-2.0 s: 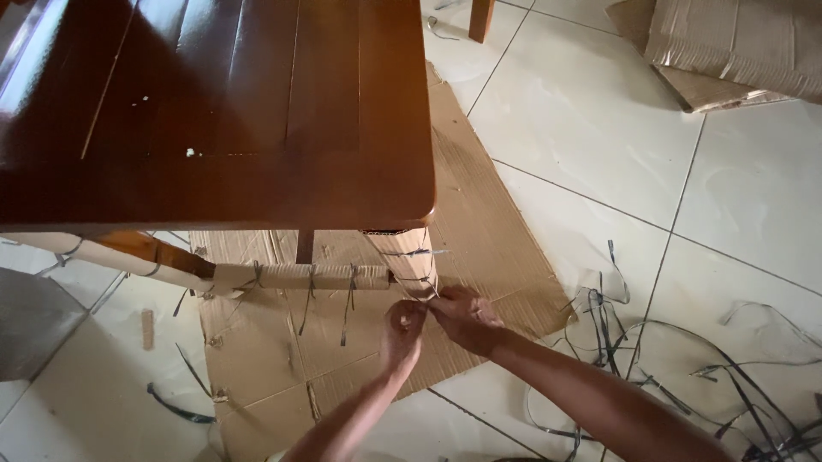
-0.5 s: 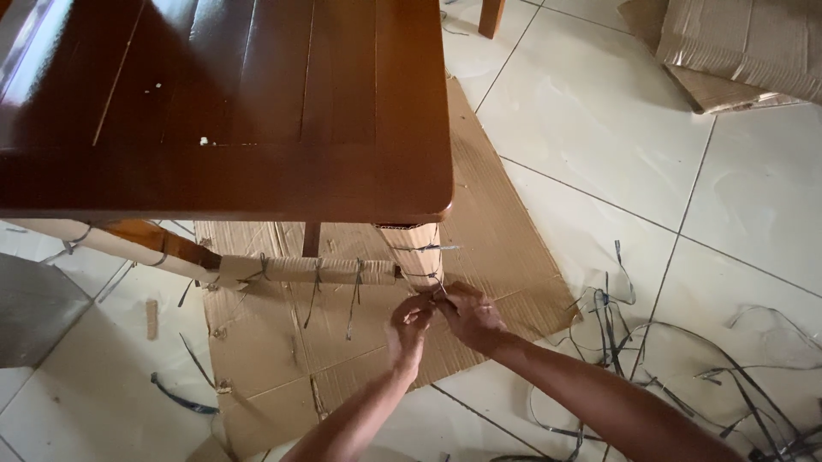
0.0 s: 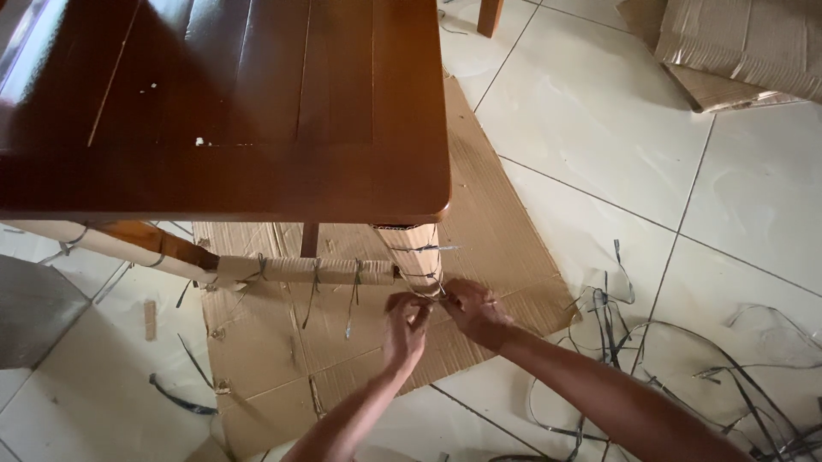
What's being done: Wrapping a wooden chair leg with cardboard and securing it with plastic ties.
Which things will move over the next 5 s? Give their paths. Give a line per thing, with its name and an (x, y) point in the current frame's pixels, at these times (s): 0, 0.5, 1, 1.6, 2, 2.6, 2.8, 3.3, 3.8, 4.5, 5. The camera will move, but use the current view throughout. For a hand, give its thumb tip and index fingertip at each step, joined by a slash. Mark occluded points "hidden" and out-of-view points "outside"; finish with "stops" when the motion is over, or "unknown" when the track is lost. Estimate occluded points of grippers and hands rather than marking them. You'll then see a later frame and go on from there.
left hand: (430, 307)/(429, 304) (420, 306)/(421, 306) (424, 309)/(426, 309) (432, 307)/(433, 309) (428, 300)/(435, 300) (436, 292)/(436, 294) stops
right hand: (442, 301)/(444, 296) (450, 282)/(451, 284) (450, 281)/(449, 281) (446, 291)/(439, 289) (438, 294)/(439, 290) (448, 294)/(446, 290) stops

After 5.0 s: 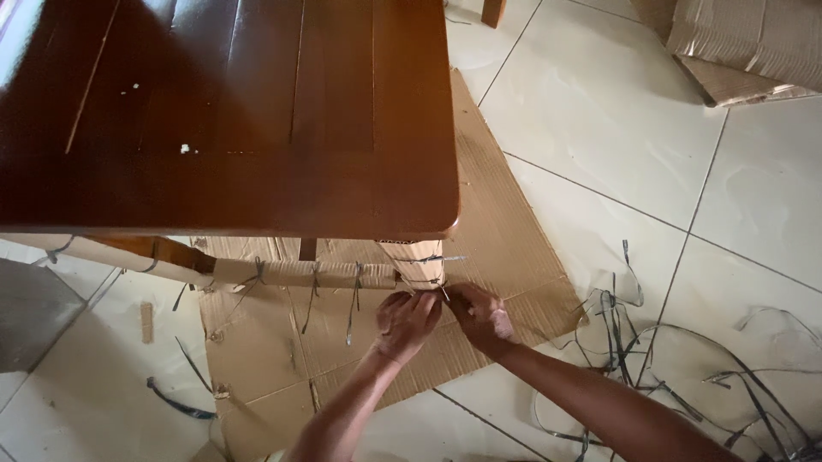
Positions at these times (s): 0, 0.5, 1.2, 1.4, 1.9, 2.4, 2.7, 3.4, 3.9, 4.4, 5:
left hand: (440, 300)/(435, 302) (440, 302)/(433, 306) (433, 305)/(436, 301) (435, 302)/(436, 301) (432, 301)/(430, 302) (431, 301)/(432, 300) (451, 306)/(452, 306) (436, 307)/(444, 301) (430, 303)/(432, 301) (469, 349)/(465, 346) (524, 377)/(529, 364)
right hand: (447, 300)/(446, 291) (448, 302)/(444, 297) (444, 303)/(442, 300) (446, 305)/(444, 299) (460, 303)/(459, 299) (458, 310)/(458, 309) (457, 313)/(459, 313) (450, 317)/(450, 318) (468, 354)/(468, 357) (589, 322)/(583, 317) (617, 323)/(613, 302)

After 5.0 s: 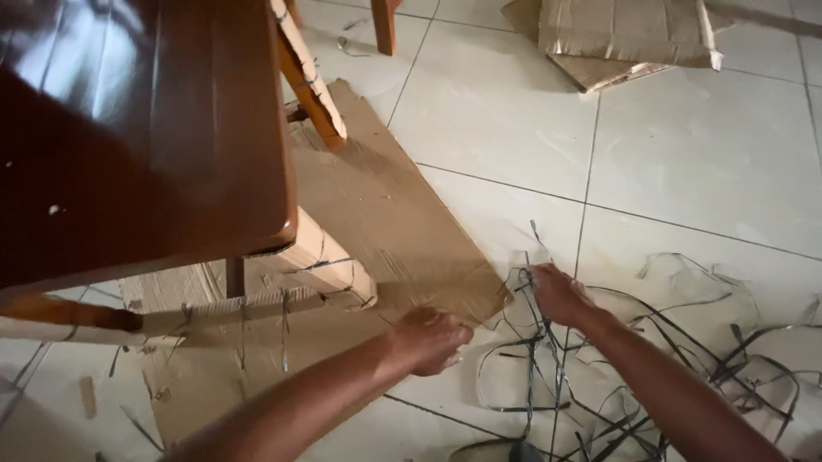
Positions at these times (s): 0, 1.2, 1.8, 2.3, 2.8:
left hand: (451, 353)/(456, 340) (433, 354)/(432, 355) (485, 324)/(490, 314) (546, 318)/(549, 308) (529, 318)/(530, 310)
right hand: (532, 286)/(527, 268) (554, 323)/(544, 302) (596, 390)/(597, 372) (630, 421)/(633, 411) (597, 413)/(593, 407)

